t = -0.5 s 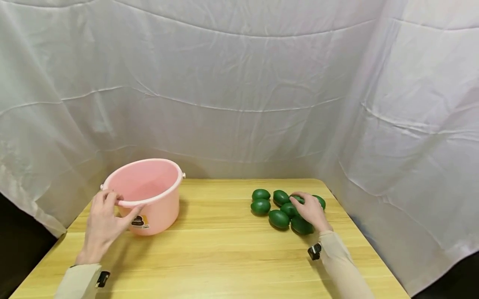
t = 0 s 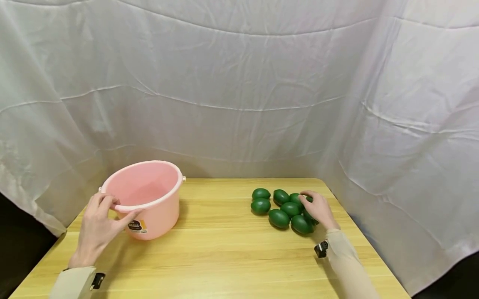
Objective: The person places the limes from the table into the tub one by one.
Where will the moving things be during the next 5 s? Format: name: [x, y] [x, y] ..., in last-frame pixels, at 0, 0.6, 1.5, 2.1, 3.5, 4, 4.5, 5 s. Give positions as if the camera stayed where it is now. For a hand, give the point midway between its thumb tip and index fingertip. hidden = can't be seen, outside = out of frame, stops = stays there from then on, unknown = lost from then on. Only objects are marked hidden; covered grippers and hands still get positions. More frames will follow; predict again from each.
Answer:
green lime: [317, 201] [317, 201] [316, 202] [326, 200] [310, 187] [286, 188] [260, 192] [238, 190]
left hand: [129, 210] [127, 215] [124, 214] [124, 214] [122, 217] stops
right hand: [301, 194] [316, 189] [318, 198] [323, 196] [304, 184] [282, 187] [255, 191] [231, 191]

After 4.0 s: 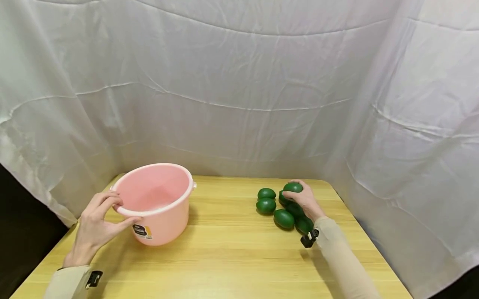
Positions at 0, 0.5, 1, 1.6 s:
green lime: [293, 189] [266, 192] [244, 189] [224, 183]
right hand: [288, 187] [261, 191] [237, 189] [217, 184]

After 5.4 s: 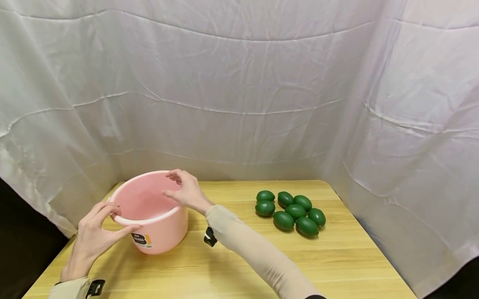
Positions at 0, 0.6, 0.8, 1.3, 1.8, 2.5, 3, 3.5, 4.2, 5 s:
right hand: [166, 184] [177, 181] [184, 182] [204, 184] [224, 181] [254, 178] [280, 177] [304, 180] [315, 196] [319, 209]

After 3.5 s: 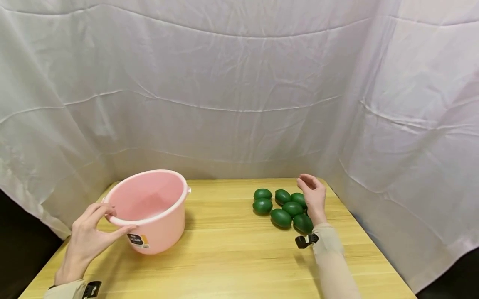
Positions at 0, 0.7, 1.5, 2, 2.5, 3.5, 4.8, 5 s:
green lime: [314, 214] [314, 214] [315, 212] [318, 211] [324, 206] [327, 199] [306, 191] [298, 190]
right hand: [301, 178] [312, 194] [316, 207] [316, 206] [321, 201] [321, 191] [299, 184] [292, 183]

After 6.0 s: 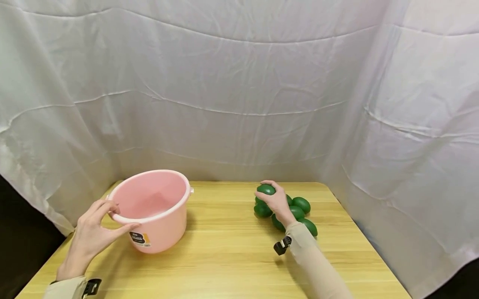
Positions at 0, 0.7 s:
green lime: [266, 191] [247, 185]
right hand: [259, 187] [240, 183]

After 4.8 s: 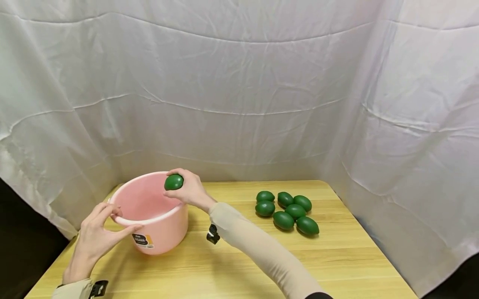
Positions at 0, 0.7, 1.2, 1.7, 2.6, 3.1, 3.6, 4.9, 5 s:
right hand: [167, 184] [164, 187] [166, 187] [175, 183] [199, 187] [218, 187] [232, 187] [274, 199] [277, 200]

